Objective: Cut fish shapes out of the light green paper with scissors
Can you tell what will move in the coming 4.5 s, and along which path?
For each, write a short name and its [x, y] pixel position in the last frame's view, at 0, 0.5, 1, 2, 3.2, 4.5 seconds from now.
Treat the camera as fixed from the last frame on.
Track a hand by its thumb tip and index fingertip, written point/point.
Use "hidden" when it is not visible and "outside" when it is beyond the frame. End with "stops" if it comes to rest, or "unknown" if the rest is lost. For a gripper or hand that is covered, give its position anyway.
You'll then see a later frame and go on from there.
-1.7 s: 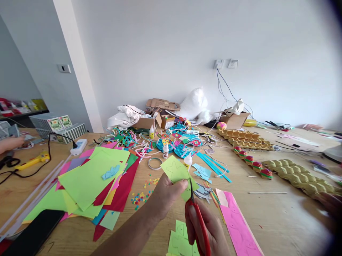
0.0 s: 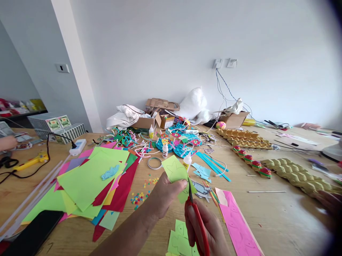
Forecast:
light green paper piece with fish drawing: [178, 174] [178, 175] [178, 176] [180, 178] [181, 180] [182, 182]

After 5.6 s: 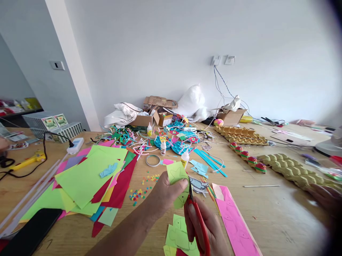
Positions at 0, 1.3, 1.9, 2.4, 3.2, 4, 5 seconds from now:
light green paper piece with fish drawing: [179, 179] [179, 181] [176, 181] [178, 182] [177, 182] [175, 185] [177, 183]
left hand: [187, 180]/[188, 184] [187, 183]/[185, 187] [185, 183]/[186, 186] [187, 184]/[189, 186] [185, 186]/[186, 187] [182, 192]/[186, 198] [182, 188]/[184, 185]
right hand: [186, 202]/[187, 223] [186, 203]/[186, 223] [185, 205]/[187, 226] [185, 205]/[186, 226] [186, 208]/[188, 229] [187, 212]/[194, 233] [186, 211]/[195, 232]

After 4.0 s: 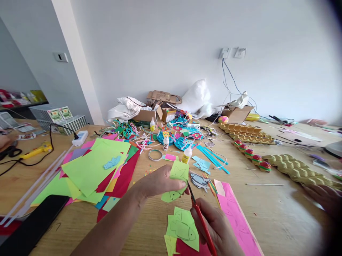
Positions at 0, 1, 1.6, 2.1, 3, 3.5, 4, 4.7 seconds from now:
left hand: [185, 186]/[189, 191] [186, 182]/[187, 179] [187, 181]/[189, 179] [188, 181]/[189, 181] [188, 180]/[190, 179] [190, 179]/[191, 180] [188, 181]/[190, 181] [184, 186]/[187, 184]

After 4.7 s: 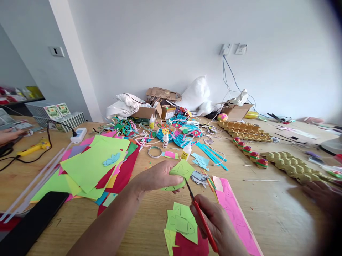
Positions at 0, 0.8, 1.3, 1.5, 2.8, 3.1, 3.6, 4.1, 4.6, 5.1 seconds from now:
left hand: [184, 181]/[187, 180] [188, 180]/[189, 181] [186, 183]/[188, 184] [185, 183]/[187, 185] [185, 182]/[191, 184] [187, 180]/[191, 182] [186, 182]/[191, 182] [185, 177]/[188, 182] [187, 172]/[189, 172] [193, 173]/[194, 169]
right hand: [188, 203]/[197, 222] [191, 201]/[198, 220] [190, 205]/[201, 223] [190, 205]/[203, 223] [189, 205]/[203, 221] [189, 205]/[203, 220] [189, 206]/[202, 221] [189, 205]/[205, 219] [191, 198]/[196, 214] [191, 193]/[190, 209]

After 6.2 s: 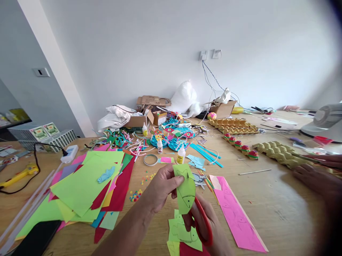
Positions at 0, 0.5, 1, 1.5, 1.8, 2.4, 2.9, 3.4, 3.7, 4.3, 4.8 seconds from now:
red-handled scissors: [198, 213] [199, 216] [198, 215] [200, 216] [201, 215] [201, 217] [202, 221] [201, 228] stops
light green paper piece with fish drawing: [185, 188] [187, 189] [186, 190] [186, 192] [186, 193] [186, 193] [190, 194] stops
left hand: [187, 176]/[186, 175] [188, 177]/[186, 177] [186, 178]/[185, 180] [186, 181]/[185, 182] [186, 181]/[185, 183] [186, 182]/[185, 184] [189, 180]/[187, 182] [191, 181]/[187, 184] [189, 179]/[187, 184] stops
right hand: [186, 197]/[179, 206] [188, 198]/[186, 219] [186, 199]/[188, 223] [187, 202]/[190, 225] [187, 200]/[189, 222] [187, 201]/[186, 218] [188, 202]/[191, 225] [189, 204]/[177, 207] [189, 204]/[188, 222] [189, 201]/[192, 226] [189, 205]/[190, 223]

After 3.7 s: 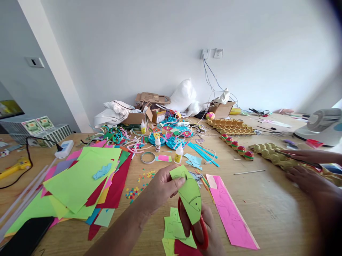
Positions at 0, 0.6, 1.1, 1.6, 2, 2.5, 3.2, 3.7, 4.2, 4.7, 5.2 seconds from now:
red-handled scissors: [197, 228] [197, 229] [197, 229] [199, 230] [199, 228] [199, 223] [192, 205] [190, 187] [184, 161] [187, 152] [186, 152]
light green paper piece with fish drawing: [189, 193] [189, 195] [188, 195] [188, 198] [188, 198] [186, 198] [180, 191] [170, 185] [165, 178] [162, 150] [161, 147]
left hand: [188, 178]/[184, 182] [185, 178]/[183, 182] [184, 178]/[182, 182] [186, 180]/[183, 185] [186, 181]/[183, 187] [184, 181]/[180, 187] [179, 178]/[177, 182] [174, 174]/[171, 177] [165, 169]/[165, 170] [169, 160]/[170, 159] [166, 151]/[163, 160]
right hand: [186, 203]/[184, 221] [186, 200]/[188, 224] [186, 204]/[186, 221] [188, 199]/[178, 210] [186, 202]/[176, 211] [185, 197]/[172, 201] [178, 191]/[169, 196] [183, 182]/[186, 198] [174, 170]/[179, 165] [173, 150]/[179, 150] [171, 153]/[176, 152]

